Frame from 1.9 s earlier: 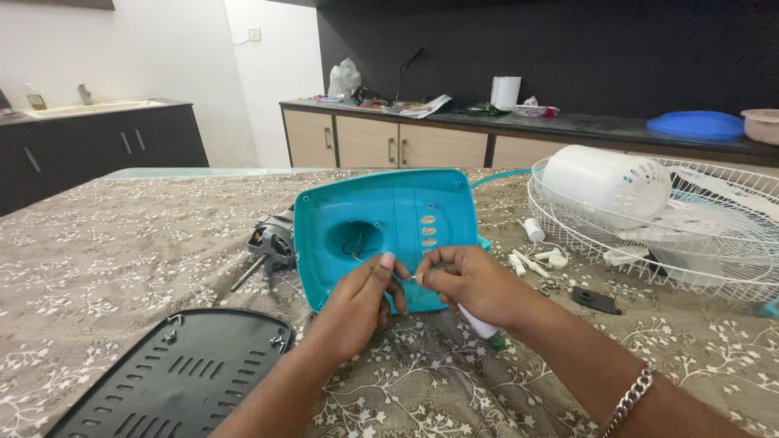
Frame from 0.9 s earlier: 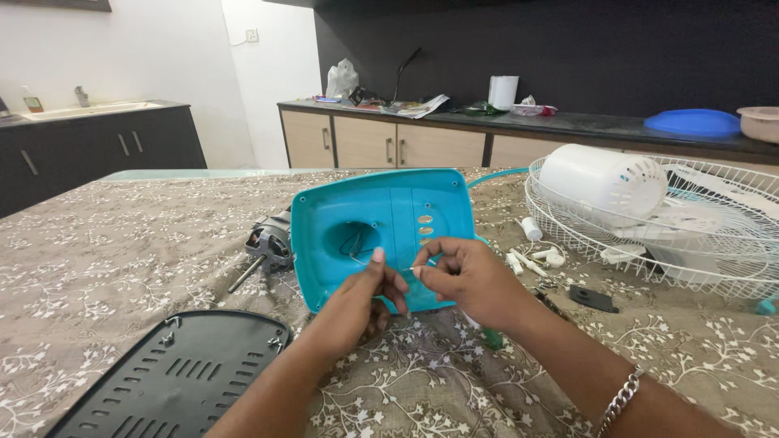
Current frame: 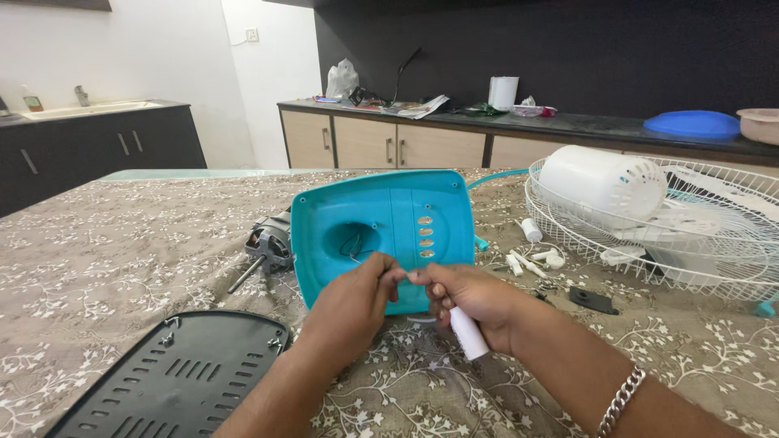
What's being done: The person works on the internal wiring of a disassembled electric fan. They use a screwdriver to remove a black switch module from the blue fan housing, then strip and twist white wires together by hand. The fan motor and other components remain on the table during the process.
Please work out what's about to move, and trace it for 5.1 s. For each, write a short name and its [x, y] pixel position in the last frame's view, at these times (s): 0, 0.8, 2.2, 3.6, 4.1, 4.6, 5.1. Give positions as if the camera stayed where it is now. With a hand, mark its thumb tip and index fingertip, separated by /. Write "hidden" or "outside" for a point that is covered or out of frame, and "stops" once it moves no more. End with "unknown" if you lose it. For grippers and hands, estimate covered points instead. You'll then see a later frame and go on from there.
white cylindrical capacitor with wires: [467, 332] hidden [479, 330] [473, 327] [480, 327] [477, 323] [488, 324]
left hand: [393, 276]/[391, 279] [389, 275]/[395, 304] [401, 281]/[409, 300] [383, 269]/[400, 289] [403, 284]/[406, 300] [378, 260]/[404, 288] [400, 280]/[406, 296]
right hand: [417, 275]/[432, 286] [415, 282]/[415, 280] [418, 289]/[417, 298] [417, 283]/[418, 293] [417, 284]/[415, 294] [413, 278]/[412, 281] [411, 285]/[415, 291]

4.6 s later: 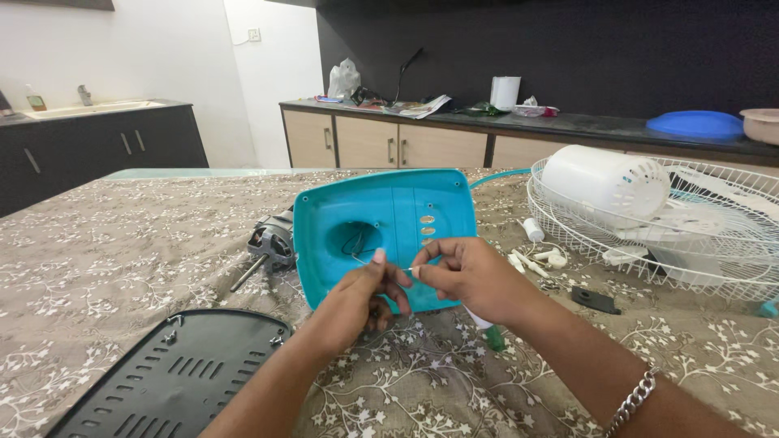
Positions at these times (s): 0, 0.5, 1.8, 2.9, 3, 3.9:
white cylindrical capacitor with wires: [480, 318] [494, 318] [468, 328] [472, 323] [479, 319] [473, 325]
left hand: [380, 254]/[406, 283] [402, 275]/[409, 290] [395, 267]/[392, 271] [376, 247]/[395, 274] [383, 254]/[399, 291] [393, 274]/[385, 264]

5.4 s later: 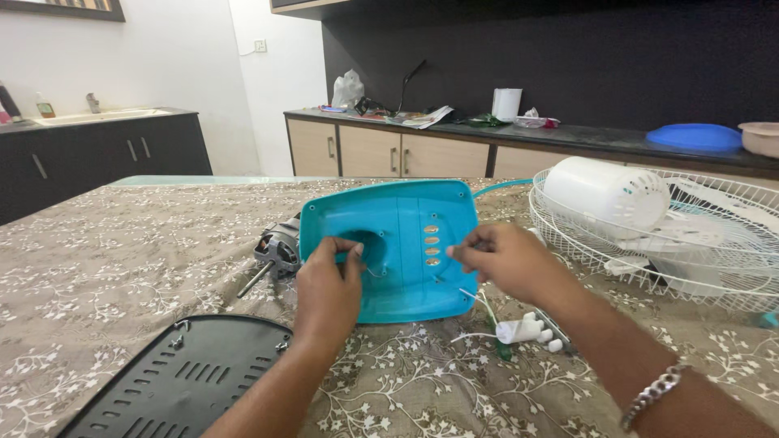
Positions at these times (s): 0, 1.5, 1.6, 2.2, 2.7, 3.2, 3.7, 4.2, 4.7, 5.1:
green-handled screwdriver: [497, 331] [466, 228] [431, 239] [388, 290] [385, 294] [394, 288] [391, 288] [393, 289] [394, 290] [422, 262]
thin fan motor wires: [364, 264] [364, 254] [365, 260] [358, 255] [360, 253] [378, 252] stops
left hand: [356, 247]/[351, 251] [354, 253]/[341, 241] [356, 250]/[343, 239] [361, 252]/[339, 231] [361, 254]/[338, 240] [375, 252]/[353, 233] [370, 254]/[347, 235] [370, 253]/[349, 234] [373, 255]/[351, 237] [374, 258]/[350, 242]
right hand: [453, 254]/[464, 259] [476, 222]/[465, 220] [439, 231]/[422, 231] [383, 269]/[368, 285] [376, 275]/[372, 288] [393, 273]/[387, 279] [388, 276]/[378, 284] [391, 274]/[379, 285] [392, 274]/[379, 286] [427, 239]/[406, 248]

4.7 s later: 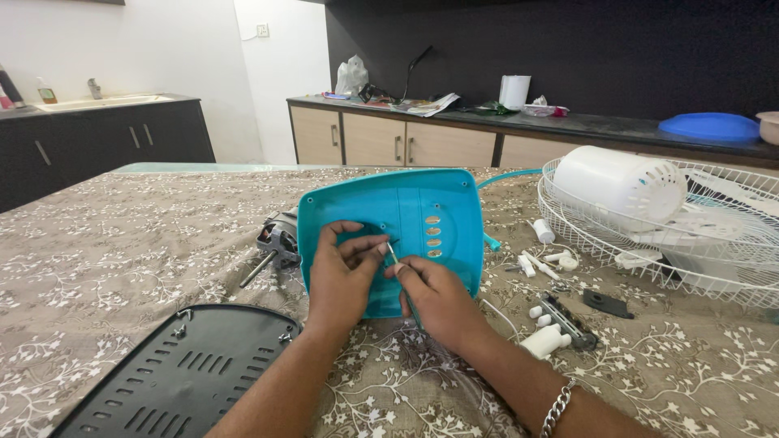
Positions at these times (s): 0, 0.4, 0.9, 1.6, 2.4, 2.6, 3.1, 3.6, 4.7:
green-handled screwdriver: [404, 285] [433, 255] [411, 287] [408, 288] [409, 288] [410, 286] [415, 284] [406, 287] [399, 291]
left hand: [381, 247]/[359, 229] [382, 250]/[357, 234] [387, 253]/[360, 233] [384, 251]/[389, 237] [387, 251]/[388, 239] [386, 253]/[388, 240] [382, 250]/[380, 241] [383, 251]/[383, 239] [375, 253]/[360, 230]
right hand: [401, 268]/[387, 279] [437, 231]/[415, 241] [406, 266]/[392, 274] [406, 269]/[390, 277] [406, 268]/[391, 280] [407, 265]/[393, 281] [412, 260]/[395, 276] [404, 267]/[386, 280] [395, 275]/[381, 288]

